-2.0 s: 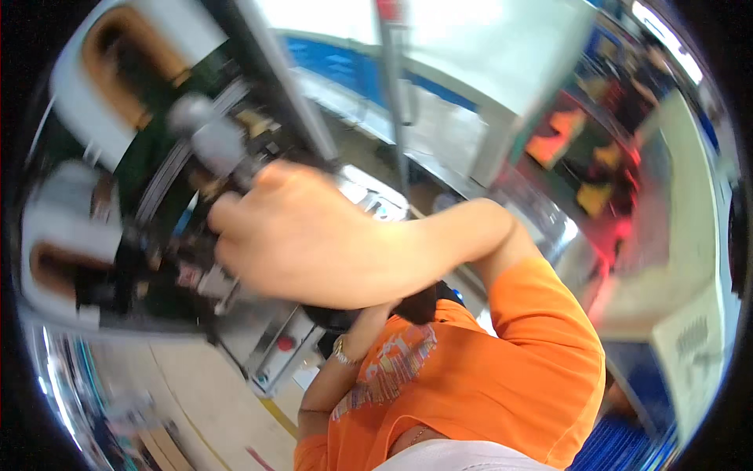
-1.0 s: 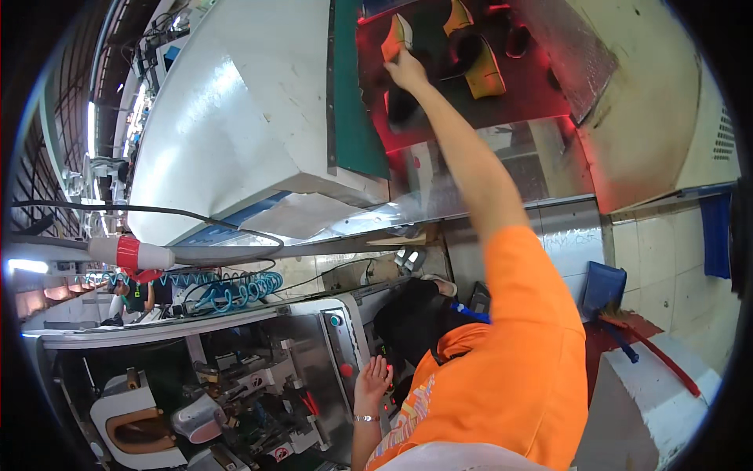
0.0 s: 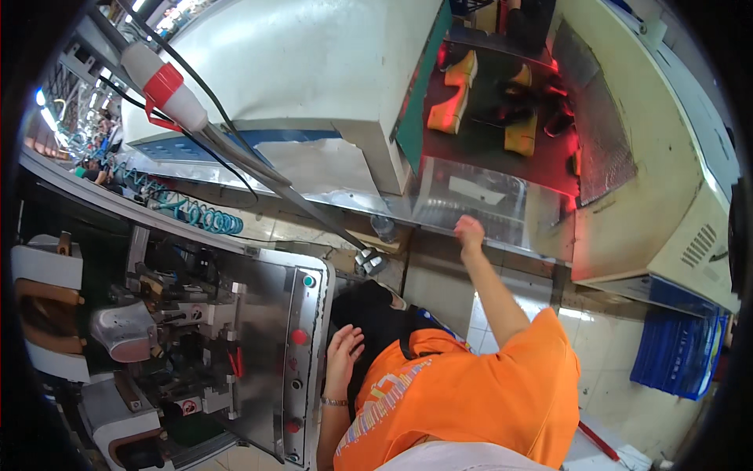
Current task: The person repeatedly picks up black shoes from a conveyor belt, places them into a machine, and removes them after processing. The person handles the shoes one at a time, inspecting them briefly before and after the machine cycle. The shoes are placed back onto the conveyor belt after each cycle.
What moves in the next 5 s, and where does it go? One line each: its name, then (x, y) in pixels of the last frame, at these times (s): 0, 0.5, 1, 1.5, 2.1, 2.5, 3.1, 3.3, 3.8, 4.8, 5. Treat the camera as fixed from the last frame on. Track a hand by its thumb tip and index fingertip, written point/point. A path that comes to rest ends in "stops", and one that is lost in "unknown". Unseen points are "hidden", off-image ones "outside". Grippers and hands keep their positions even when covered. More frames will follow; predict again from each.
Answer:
black leather shoe upper: (508, 110) (481, 112) (483, 109) (399, 213) (227, 401) (219, 458) (133, 333) (137, 338) (129, 330) (132, 320) (134, 320)
left hand: (350, 337)/(350, 328) (334, 371)/(335, 365) (343, 392)/(341, 383) (303, 251)/(354, 224) (210, 371)/(223, 358) (196, 429)/(208, 396) (109, 339)/(104, 329) (121, 350)/(112, 350) (188, 355)/(169, 342) (198, 340)/(176, 332) (209, 348)/(192, 341)
right hand: (460, 222)/(460, 219) (477, 141)/(478, 132) (497, 116)/(494, 105) (488, 203)/(459, 192) (217, 278)/(200, 277) (195, 385)/(202, 379) (100, 281)/(101, 282) (131, 284)/(135, 283) (199, 303)/(197, 313) (198, 288)/(196, 293) (195, 293)/(194, 297)

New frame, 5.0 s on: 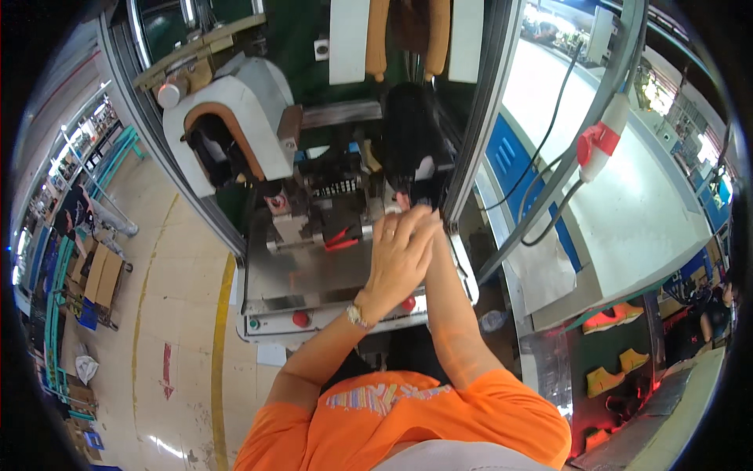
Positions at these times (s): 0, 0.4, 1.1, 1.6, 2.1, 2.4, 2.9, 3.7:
black leather shoe upper: (414, 144) (416, 146) (411, 124) stops
black leather shoe upper: (219, 151) (219, 151) (219, 151) (219, 151) (219, 151) (213, 151) (394, 262) (577, 350)
left hand: (429, 241)/(436, 224) (432, 249)/(436, 238) (351, 293)/(353, 285) (282, 275)/(284, 269) (261, 269)/(260, 261) (227, 258)/(222, 249) (354, 270)/(358, 247) (469, 342)/(472, 331)
right hand: (409, 187)/(403, 186) (407, 196)/(402, 194) (460, 290)/(474, 273) (467, 285)/(471, 271) (211, 145)/(200, 125) (220, 111)/(214, 103) (474, 189)/(463, 168) (588, 347)/(596, 354)

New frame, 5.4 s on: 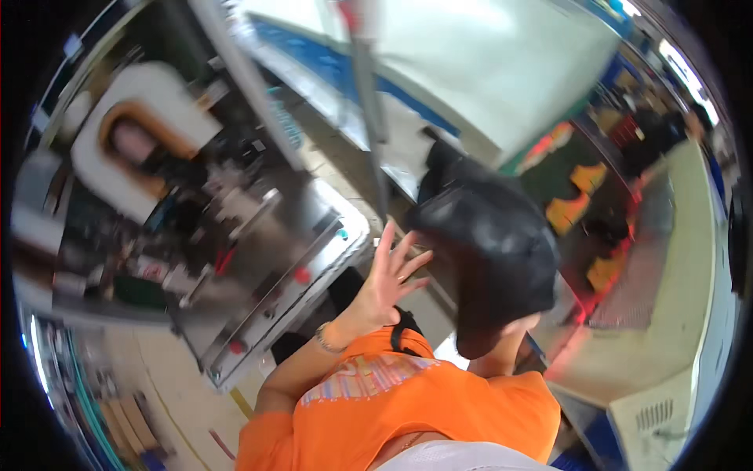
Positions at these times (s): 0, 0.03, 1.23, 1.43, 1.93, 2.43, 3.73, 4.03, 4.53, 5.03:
black leather shoe upper: (488, 247) (444, 257) (141, 444) (134, 451) (115, 415) (82, 305) (77, 301) (72, 287) stops
left hand: (389, 287)/(399, 251) (373, 289)/(387, 243) (171, 373)/(178, 370) (168, 379)/(172, 378) (131, 370)/(125, 350) (74, 281)/(71, 279) (113, 324)/(95, 308) (122, 316)/(99, 293) stops
right hand: (504, 311)/(492, 278) (475, 327)/(458, 295) (184, 361)/(179, 357) (176, 372)/(172, 361) (139, 311)/(132, 306) (85, 239)/(82, 233) (151, 251)/(151, 256) (154, 248)/(152, 253) stops

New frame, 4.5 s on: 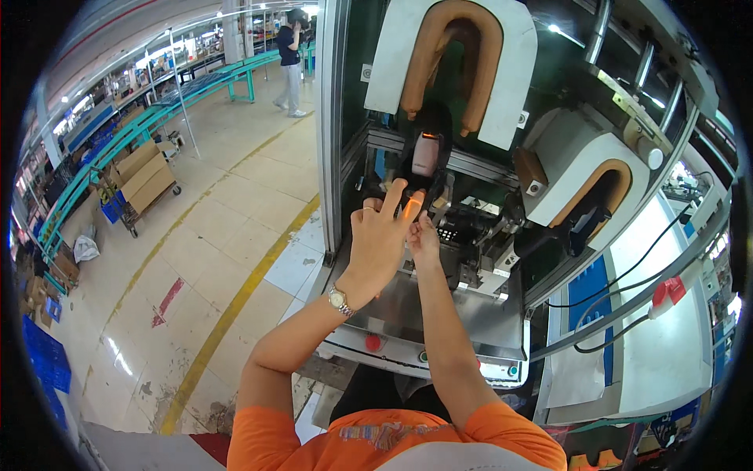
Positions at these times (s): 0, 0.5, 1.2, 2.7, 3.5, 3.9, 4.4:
black leather shoe upper: (582, 221) (582, 221) (582, 221) outside (589, 449) hidden hidden
black leather shoe upper: (425, 153) (428, 154) (441, 171) stops
left hand: (396, 228)/(416, 195) (403, 228)/(422, 196) (313, 324)/(295, 308) (542, 428)/(549, 410) (615, 401)/(648, 383) (617, 401)/(649, 387) (614, 407)/(645, 391)
right hand: (425, 213)/(420, 220) (425, 215)/(420, 215) (609, 310)/(620, 299) outside (604, 445)/(607, 447) (611, 466)/(611, 468) outside

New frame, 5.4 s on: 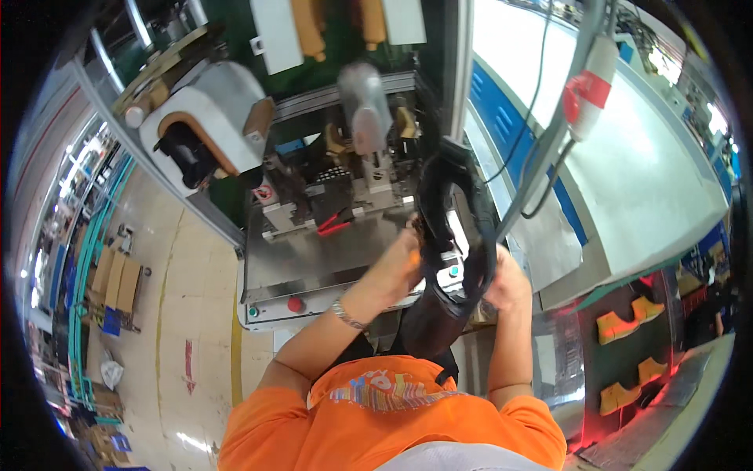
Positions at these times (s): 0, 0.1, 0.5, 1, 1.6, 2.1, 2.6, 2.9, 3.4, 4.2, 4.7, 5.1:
black leather shoe upper: (453, 247) (439, 248) (358, 123) (331, 115) (357, 115) (370, 113) (373, 116) (360, 96) stops
left hand: (432, 251)/(441, 233) (392, 219)/(390, 201) (332, 110)/(328, 98) (383, 185)/(392, 156) (397, 210)/(407, 165) (387, 221)/(399, 179) (395, 238)/(404, 204) (299, 266)/(298, 250) (286, 274)/(288, 264) (226, 253)/(224, 243) (182, 199)/(174, 188) (170, 139)/(163, 128)
right hand: (494, 276)/(466, 240) (477, 220)/(449, 204) (405, 80)/(400, 80) (389, 186)/(375, 179) (393, 178)/(384, 172) (393, 172)/(387, 168) (407, 172)/(406, 167) (459, 257)/(477, 242) (465, 268)/(484, 250) (455, 270)/(466, 254) (415, 255)/(415, 240) (412, 253)/(411, 257)

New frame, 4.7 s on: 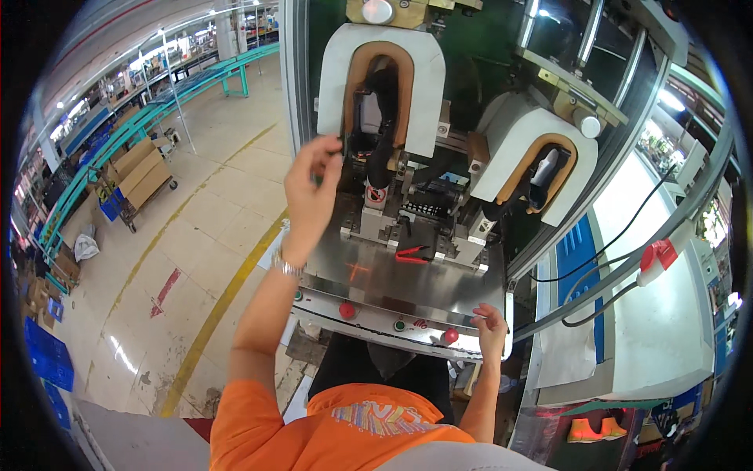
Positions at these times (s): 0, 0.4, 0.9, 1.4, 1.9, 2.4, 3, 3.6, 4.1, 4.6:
black leather shoe upper: (374, 120) (374, 120) (387, 121) (460, 260) (555, 391) (595, 423) (607, 414) stops
left hand: (338, 159)/(336, 143) (363, 94)/(364, 79) (351, 83)/(357, 77) (480, 164)/(495, 154) (630, 373)/(645, 365) (604, 389)/(631, 372) (604, 392)/(631, 375) (604, 392)/(631, 375) (601, 395)/(631, 376) (613, 388)/(632, 377)
right hand: (476, 318)/(481, 306) (477, 316)/(473, 318) (462, 310)/(463, 305) (439, 357)/(478, 291) (538, 417)/(547, 394) (592, 425)/(586, 437) (574, 426)/(581, 424) outside (596, 464)/(609, 462) (603, 469)/(612, 462)

